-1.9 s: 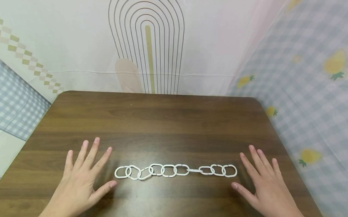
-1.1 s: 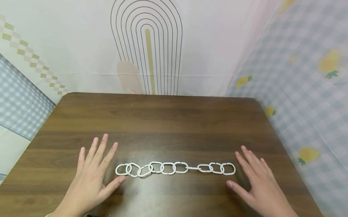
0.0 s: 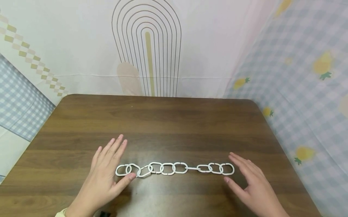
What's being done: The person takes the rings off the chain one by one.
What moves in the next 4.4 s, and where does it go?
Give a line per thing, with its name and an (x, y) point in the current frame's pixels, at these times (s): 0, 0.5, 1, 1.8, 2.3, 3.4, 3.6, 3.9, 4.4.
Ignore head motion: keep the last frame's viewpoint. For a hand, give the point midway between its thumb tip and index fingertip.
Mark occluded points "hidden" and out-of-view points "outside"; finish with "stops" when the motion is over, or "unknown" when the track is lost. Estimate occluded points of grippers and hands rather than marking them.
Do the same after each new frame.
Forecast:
left hand: (132, 157) (135, 155) (136, 155) (140, 156) (147, 162) (156, 165) (158, 167) (161, 167) (164, 168)

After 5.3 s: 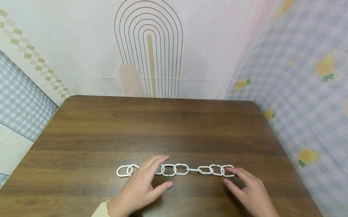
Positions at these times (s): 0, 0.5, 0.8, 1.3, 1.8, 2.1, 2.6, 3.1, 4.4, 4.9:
left hand: (173, 169) (186, 168) (190, 170) (197, 173) (201, 175) (204, 176) (205, 175) (206, 175) (211, 175) (216, 177)

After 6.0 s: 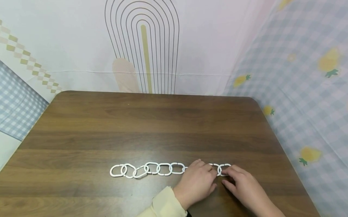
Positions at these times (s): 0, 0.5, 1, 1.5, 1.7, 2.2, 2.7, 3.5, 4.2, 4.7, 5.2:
white plastic ring chain: (165, 169) (165, 169) (165, 169) (165, 169) (165, 169) (163, 171) (162, 171) (157, 171) (155, 170) stops
white plastic C-shaped ring: (225, 170) (224, 173) (223, 175) (222, 178) (222, 177) (218, 174) (215, 172) (208, 168) stops
left hand: (215, 180) (213, 180) (213, 181) (213, 182) (213, 181) (209, 175) (207, 171) (203, 162) (199, 159) stops
right hand: (222, 177) (221, 179) (223, 181) (222, 184) (222, 184) (216, 181) (216, 177) (212, 172) (210, 174) (211, 174) (213, 175)

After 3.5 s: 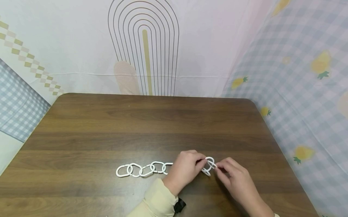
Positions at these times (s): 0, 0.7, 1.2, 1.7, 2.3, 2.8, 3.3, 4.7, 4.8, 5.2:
white plastic C-shaped ring: (213, 165) (212, 166) (212, 166) (214, 166) (215, 164) (217, 163) (220, 162) (225, 154) stops
left hand: (208, 160) (204, 156) stops
right hand: (216, 168) (216, 170) (217, 170) (219, 170) (220, 168) (221, 164) (226, 161) (229, 152) stops

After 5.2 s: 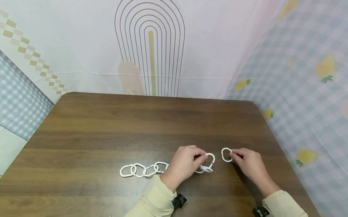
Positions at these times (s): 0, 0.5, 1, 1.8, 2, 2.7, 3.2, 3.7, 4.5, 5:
white plastic C-shaped ring: (227, 155) (227, 153) (227, 152) (228, 148) (228, 147) (220, 146) (213, 145) (206, 145) (199, 144) (199, 143)
right hand: (231, 152) (232, 151) (231, 152) (232, 148) (232, 148) (224, 146) (218, 145) (211, 145) (205, 143) (204, 142)

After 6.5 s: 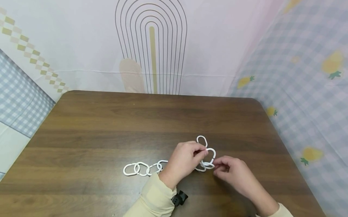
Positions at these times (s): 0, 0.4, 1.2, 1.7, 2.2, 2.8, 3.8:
white plastic ring chain: (165, 166) (164, 166) (163, 162) (161, 164) (159, 164) (159, 164) (189, 163)
left hand: (208, 152) (208, 152) (205, 151) (204, 151) (203, 151) stops

